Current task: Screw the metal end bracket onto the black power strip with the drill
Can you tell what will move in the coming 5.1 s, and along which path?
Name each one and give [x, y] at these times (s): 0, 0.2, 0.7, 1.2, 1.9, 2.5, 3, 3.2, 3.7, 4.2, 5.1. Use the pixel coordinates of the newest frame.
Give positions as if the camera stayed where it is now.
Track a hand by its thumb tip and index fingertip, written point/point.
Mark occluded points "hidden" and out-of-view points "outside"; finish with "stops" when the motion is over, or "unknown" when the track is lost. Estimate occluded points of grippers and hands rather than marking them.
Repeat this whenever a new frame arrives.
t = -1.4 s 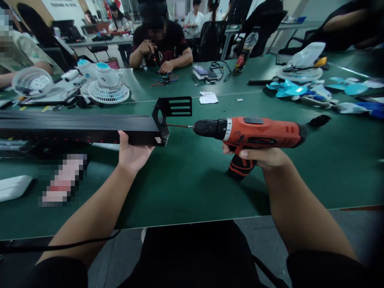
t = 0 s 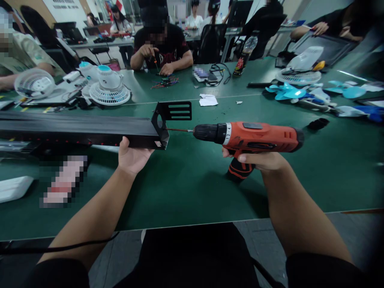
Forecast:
orange cordless drill: [251, 139] [251, 140] [252, 141] [252, 141] [252, 142] [252, 142] [252, 141] [252, 141] [252, 142] [248, 131] [242, 136]
black power strip with metal end bracket: [84, 130] [84, 130] [83, 131] [82, 131] [83, 131] [83, 130] [83, 130] [83, 130] [81, 131] [76, 128] [75, 130]
left hand: [124, 132]/[138, 121] [123, 132]/[139, 122] [122, 134]/[136, 121] [125, 135]/[135, 122] [125, 136]/[137, 123] [125, 135]/[137, 124] [125, 135]/[137, 122] [125, 135]/[137, 122] [125, 135]/[136, 122] [119, 132]/[131, 120] [118, 126]/[134, 119]
right hand: [236, 158]/[227, 150] [235, 159]/[226, 151] [235, 161]/[227, 149] [235, 161]/[228, 153] [235, 161]/[226, 153] [237, 163]/[226, 154] [236, 161]/[227, 154] [235, 162]/[226, 154] [239, 165]/[227, 153] [240, 156]/[223, 143] [231, 156]/[221, 148]

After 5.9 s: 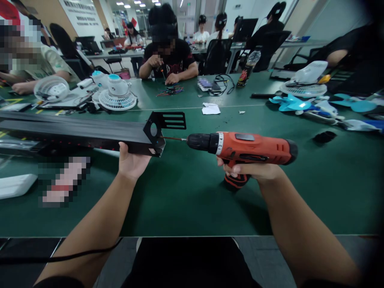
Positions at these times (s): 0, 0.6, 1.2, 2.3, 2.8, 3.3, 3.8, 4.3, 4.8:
left hand: [120, 138]/[136, 125] [128, 142]/[137, 128] [127, 143]/[136, 134] [128, 139]/[136, 132] [129, 141]/[139, 129] [128, 140]/[135, 130] [129, 141]/[137, 132] [128, 141]/[133, 134] [128, 142]/[133, 130]

